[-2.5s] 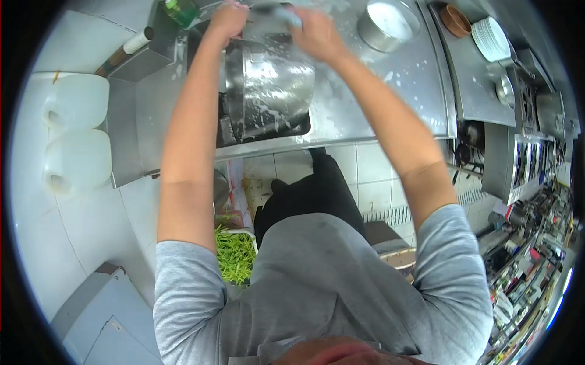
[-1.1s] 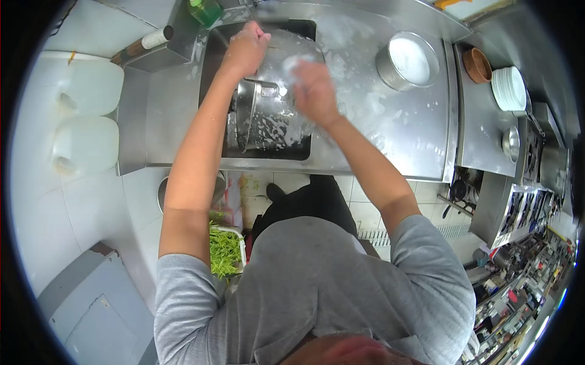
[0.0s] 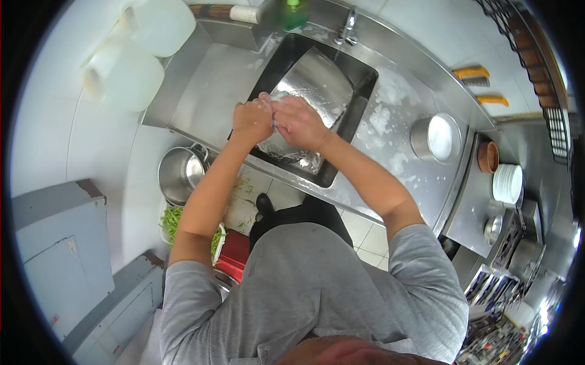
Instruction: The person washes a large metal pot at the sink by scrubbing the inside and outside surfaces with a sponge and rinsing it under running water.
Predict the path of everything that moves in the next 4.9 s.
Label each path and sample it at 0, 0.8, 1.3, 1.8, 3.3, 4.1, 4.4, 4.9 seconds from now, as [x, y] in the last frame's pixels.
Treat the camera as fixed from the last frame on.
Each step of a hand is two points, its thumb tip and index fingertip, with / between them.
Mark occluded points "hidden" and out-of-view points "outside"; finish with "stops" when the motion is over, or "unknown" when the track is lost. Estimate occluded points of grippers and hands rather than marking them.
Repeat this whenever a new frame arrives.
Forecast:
large stainless steel pot: [306, 102] [285, 104] [277, 108] [283, 102] stops
blue soapy sponge: [277, 117] [258, 92] [302, 49] [259, 107] [281, 125] [311, 106] [265, 150] [260, 144]
left hand: [273, 130]/[262, 104] [273, 138]/[246, 110] [271, 136]/[245, 107] [264, 141]/[247, 107] [250, 109]/[250, 96] [247, 115]/[248, 96] [247, 114]/[248, 95] [249, 107]/[247, 94]
right hand: [281, 126]/[273, 116] [265, 97]/[265, 76] [300, 57]/[310, 51] [266, 122]/[260, 108] [283, 140]/[277, 132] [310, 121]/[308, 107] [273, 166]/[265, 160] [267, 158]/[262, 151]

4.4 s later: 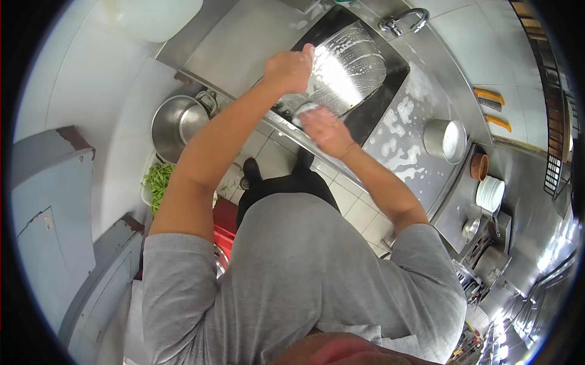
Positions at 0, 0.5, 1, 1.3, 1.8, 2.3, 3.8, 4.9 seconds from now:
blue soapy sponge: [306, 114] [306, 107] [358, 82] [339, 97] [348, 81] [361, 81] [340, 48] [372, 54]
right hand: [312, 132]/[305, 124] [310, 123]/[306, 114] [352, 90]/[359, 82] [339, 106]/[343, 98] [339, 94]/[345, 82] [353, 87]/[361, 75] [329, 59]/[343, 38] [363, 63]/[366, 48]

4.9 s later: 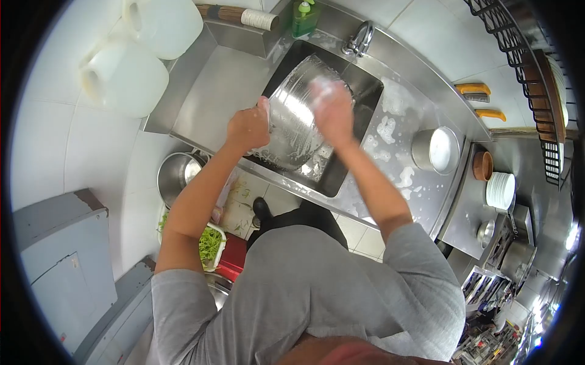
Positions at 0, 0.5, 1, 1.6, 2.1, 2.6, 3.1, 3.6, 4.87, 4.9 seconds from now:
large stainless steel pot: [302, 114] [307, 109] [320, 123] [340, 126] [353, 152] [369, 136] [333, 127] [327, 130] [317, 121] [318, 120]
blue soapy sponge: [322, 89] [303, 124] [363, 96] [405, 83] [396, 70] [414, 49] [434, 92] [441, 147] [316, 97] [321, 90]
left hand: [260, 121]/[259, 105] [259, 127]/[258, 108] [332, 89]/[330, 83] [354, 91]/[339, 75] [376, 162]/[367, 150] [358, 167]/[358, 149] [301, 129]/[298, 122] [301, 121]/[291, 126] [291, 103]/[281, 122] [291, 103]/[281, 122]
right hand: [315, 101]/[315, 85] [303, 138]/[297, 119] [353, 100]/[364, 91] [410, 82]/[403, 79] [404, 68]/[392, 66] [420, 46]/[410, 45] [430, 94]/[432, 93] [447, 148]/[450, 143] [316, 98]/[321, 85] [316, 99]/[320, 86]

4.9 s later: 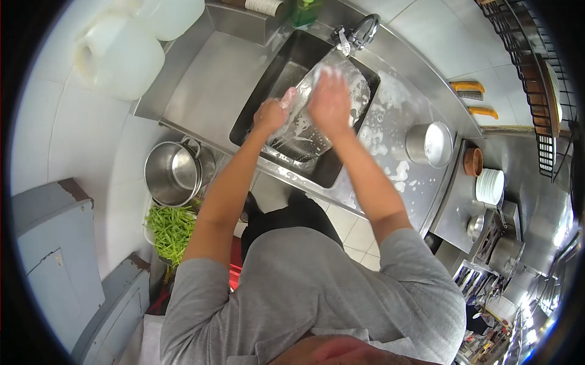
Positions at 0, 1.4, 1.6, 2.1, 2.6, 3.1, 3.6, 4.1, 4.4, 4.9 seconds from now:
large stainless steel pot: [318, 108] [321, 102] [317, 105] [320, 102] [320, 104] [323, 102] [320, 106] [317, 106] [319, 107] [330, 123]
blue soapy sponge: [324, 77] [310, 134] [359, 98] [294, 120] [269, 131] [284, 132] [354, 100] [361, 89] [365, 90] [363, 111]
left hand: [292, 89]/[279, 110] [293, 92]/[276, 105] [292, 93]/[276, 105] [304, 92]/[283, 103] [310, 86]/[292, 96] [318, 76]/[297, 87] [313, 72]/[295, 85] [306, 82]/[292, 89] [315, 90]/[317, 77] [292, 150]/[295, 133]
right hand: [319, 86]/[324, 73] [316, 144]/[311, 125] [347, 115]/[351, 96] [297, 137]/[289, 122] [273, 148]/[261, 136] [291, 148]/[276, 136] [344, 111]/[350, 92] [357, 93]/[364, 85] [360, 97]/[369, 84] [358, 121]/[367, 103]

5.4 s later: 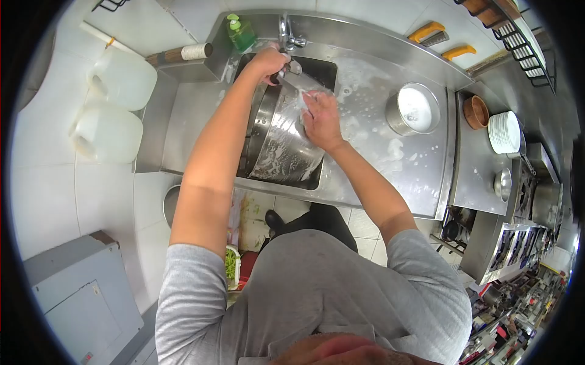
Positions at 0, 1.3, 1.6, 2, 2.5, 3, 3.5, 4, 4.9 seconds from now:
large stainless steel pot: [285, 130] [292, 124] [295, 126] [298, 126] [297, 123] [290, 126] [267, 109] [256, 122] [255, 119]
blue soapy sponge: [306, 102] [277, 152] [276, 159] [304, 141] [311, 125] [307, 94] [248, 133] [232, 105] [257, 133]
left hand: [294, 59]/[278, 50] [285, 78]/[277, 68] [290, 76]/[281, 65] [292, 85]/[283, 71] [292, 85]/[283, 69] [280, 115]/[278, 97] [234, 145]/[223, 117] [221, 155]/[215, 148] [221, 155]/[217, 146]
right hand: [306, 113]/[304, 96] [277, 158]/[272, 148] [282, 162]/[280, 153] [304, 147]/[306, 136] [312, 134]/[312, 125] [310, 103]/[308, 94] [249, 149]/[243, 141] [235, 111]/[233, 92] [258, 139]/[244, 126]

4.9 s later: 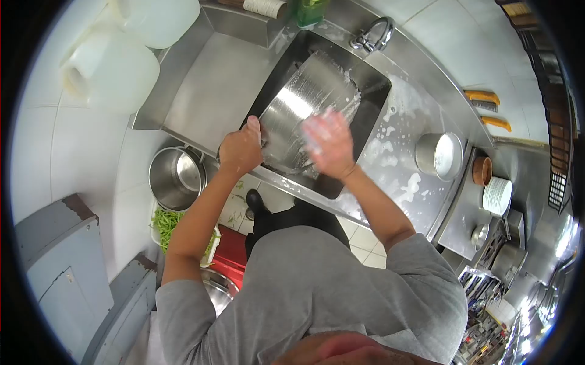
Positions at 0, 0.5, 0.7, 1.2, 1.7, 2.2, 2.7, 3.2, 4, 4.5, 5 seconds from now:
large stainless steel pot: [306, 113] [303, 111] [303, 113] [302, 111] [308, 114] [302, 114] [325, 123] [335, 117] [340, 113] [334, 120] [334, 120]
blue soapy sponge: [313, 134] [349, 75] [350, 73] [333, 56] [292, 106] [341, 96] [455, 158] [446, 158] stops
chrome faucet handle: [367, 47] [367, 47] [367, 47] [367, 47] [367, 47] [367, 47] [367, 47] [367, 47] [372, 52] [383, 48] [383, 48]
left hand: [254, 140]/[250, 126] [252, 143]/[249, 129] [251, 141]/[248, 128] [253, 139]/[250, 129] [253, 145]/[250, 129] [253, 145]/[251, 126] [301, 105]/[285, 97] [326, 83]/[310, 77] [331, 76]/[320, 65] [354, 40]/[369, 48] [372, 67]/[383, 77]
right hand: [313, 142]/[305, 124] [347, 76]/[346, 67] [344, 66]/[337, 70] [327, 48]/[325, 53] [284, 121]/[290, 88] [333, 101]/[340, 83] [452, 157]/[460, 151] [401, 82]/[401, 76] [371, 51]/[370, 43] [370, 57]/[354, 45] [334, 30]/[324, 28]

